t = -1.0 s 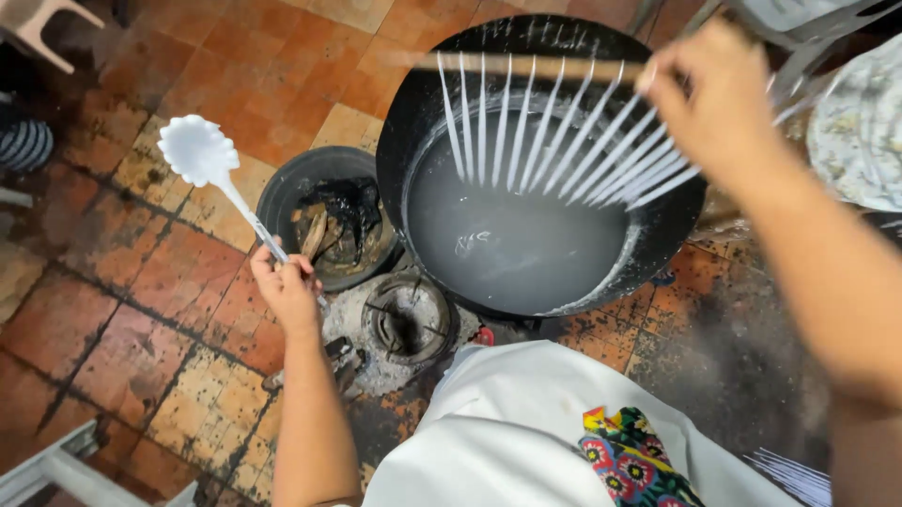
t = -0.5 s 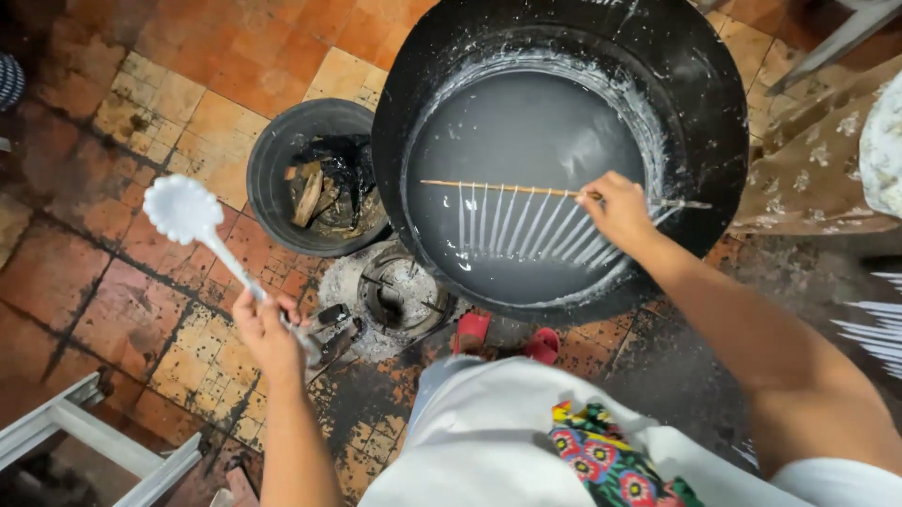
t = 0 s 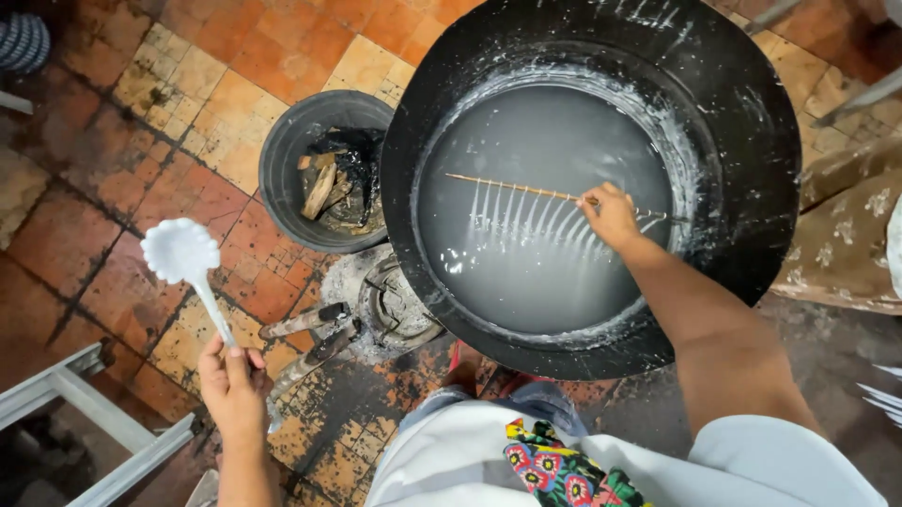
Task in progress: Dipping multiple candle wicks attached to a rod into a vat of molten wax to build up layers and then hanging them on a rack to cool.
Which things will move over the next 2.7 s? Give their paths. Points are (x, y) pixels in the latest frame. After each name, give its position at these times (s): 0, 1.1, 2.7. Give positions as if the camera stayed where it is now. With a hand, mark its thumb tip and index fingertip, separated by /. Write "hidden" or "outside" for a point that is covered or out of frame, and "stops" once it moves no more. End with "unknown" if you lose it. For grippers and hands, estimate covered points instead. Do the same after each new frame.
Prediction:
wooden rod with white candle wicks: (552, 211) (639, 181) (605, 228)
white wax-coated ladle: (209, 303) (646, 22) outside
left hand: (235, 348)/(230, 333) (607, 126)/(583, 93) (572, 162)/(549, 166)
right hand: (578, 199)/(580, 201) (707, 134)/(726, 130) outside

